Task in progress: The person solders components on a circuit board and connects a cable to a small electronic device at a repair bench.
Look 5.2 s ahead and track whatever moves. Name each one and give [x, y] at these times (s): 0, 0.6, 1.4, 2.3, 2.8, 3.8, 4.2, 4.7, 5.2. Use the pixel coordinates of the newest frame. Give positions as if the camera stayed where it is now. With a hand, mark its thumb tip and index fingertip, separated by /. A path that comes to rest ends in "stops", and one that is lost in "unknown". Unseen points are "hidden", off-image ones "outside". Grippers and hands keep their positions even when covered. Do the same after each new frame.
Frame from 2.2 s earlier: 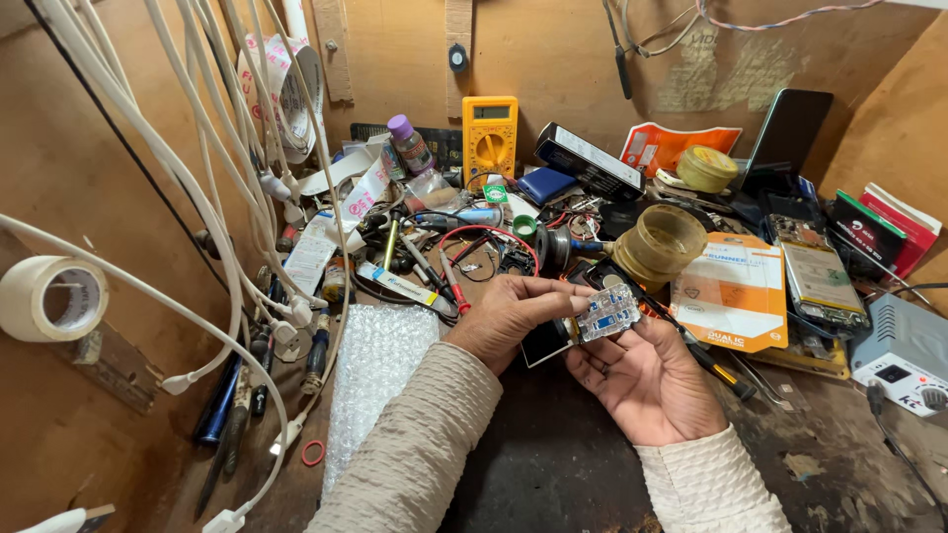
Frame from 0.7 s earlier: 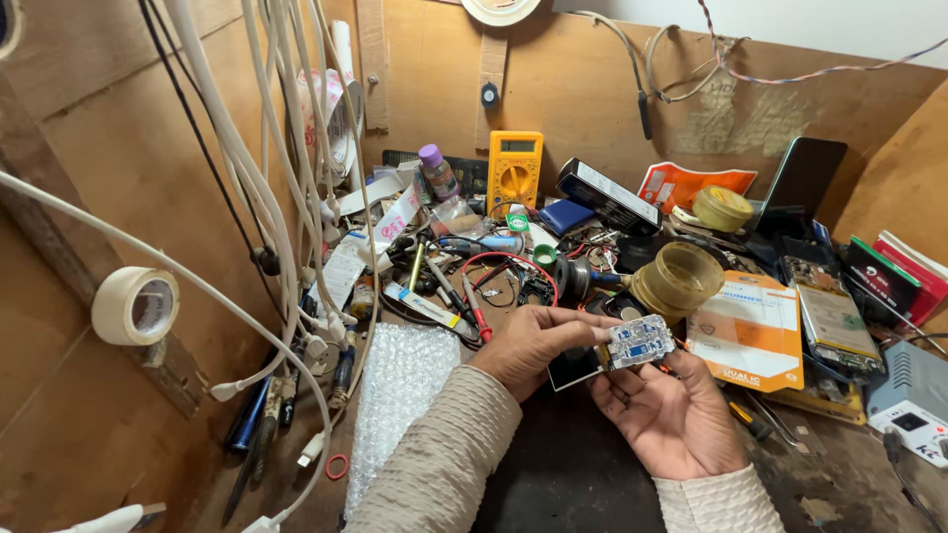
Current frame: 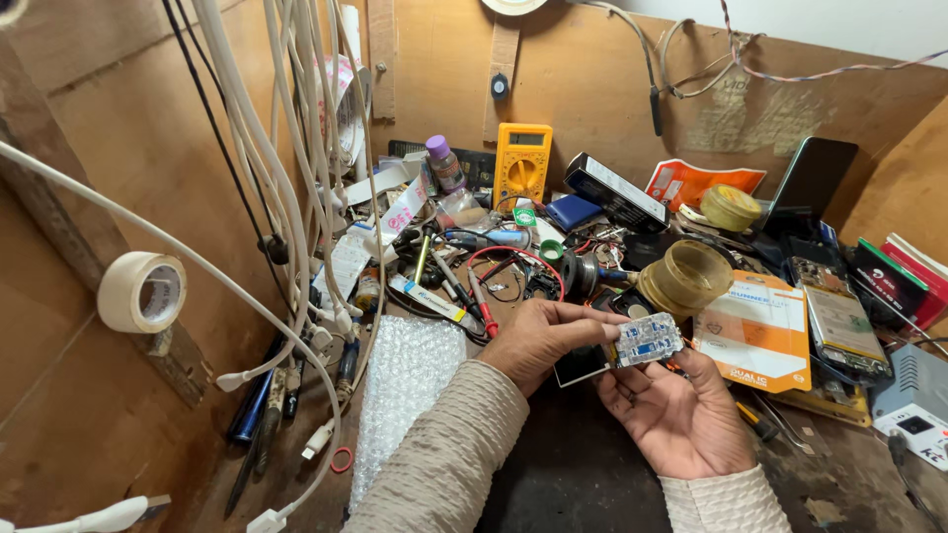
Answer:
left hand: [607, 335]/[623, 325] [606, 333]/[623, 325] [612, 330]/[622, 326] [611, 331]/[621, 325] [610, 331]/[623, 328] [610, 337]/[620, 333] [610, 337]/[619, 333] [607, 337]/[616, 334] [626, 306]/[628, 319]

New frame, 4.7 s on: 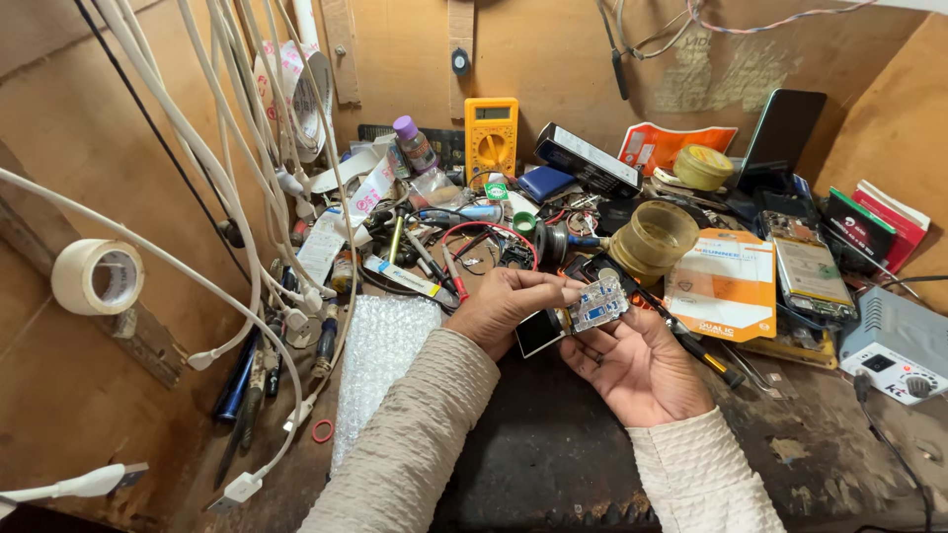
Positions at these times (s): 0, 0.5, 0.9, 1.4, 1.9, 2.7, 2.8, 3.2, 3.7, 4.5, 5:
bubble wrap pouch: [385, 358] [385, 358] [385, 358] [385, 358] [385, 358] [385, 358] [385, 358] [387, 467] [365, 364] stops
left hand: [567, 295]/[579, 292] [581, 263]/[588, 276] [553, 280]/[544, 254] [583, 358]/[561, 288] [551, 259]/[539, 240] [539, 274]/[499, 259] [479, 366]/[437, 328] [431, 437]/[415, 370] [533, 301]/[527, 252] [573, 337]/[572, 281] [569, 333]/[566, 281]
right hand: [635, 306]/[600, 295] [644, 312]/[605, 294] [638, 308]/[601, 295] [639, 303]/[605, 292] [637, 304]/[605, 296] [645, 317]/[612, 308] [647, 314]/[612, 308] [632, 308]/[605, 301] [622, 306]/[600, 300] [612, 311]/[592, 307] [609, 309]/[582, 308]

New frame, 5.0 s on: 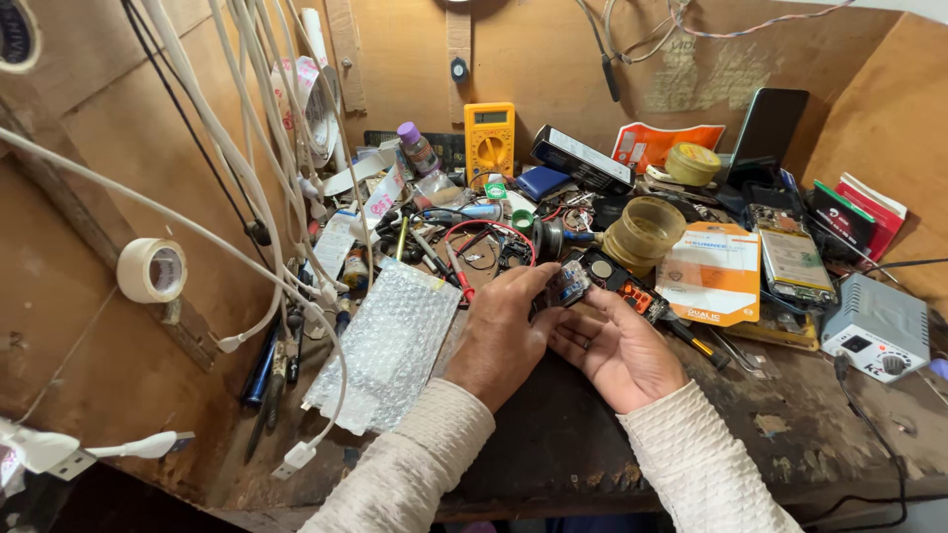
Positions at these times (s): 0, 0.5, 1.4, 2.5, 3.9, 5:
phone circuit board with small screen: [561, 287] [544, 301] hidden [365, 427] [365, 427] [555, 321]
white charging cable: hidden hidden hidden outside outside [603, 394]
left hand: [559, 312]/[556, 265] [520, 305]/[522, 301] [533, 351]/[510, 294] outside outside [553, 333]/[545, 316]
right hand: [597, 292]/[573, 293] [617, 289]/[582, 300] [544, 304]/[534, 301] outside outside [579, 305]/[571, 300]

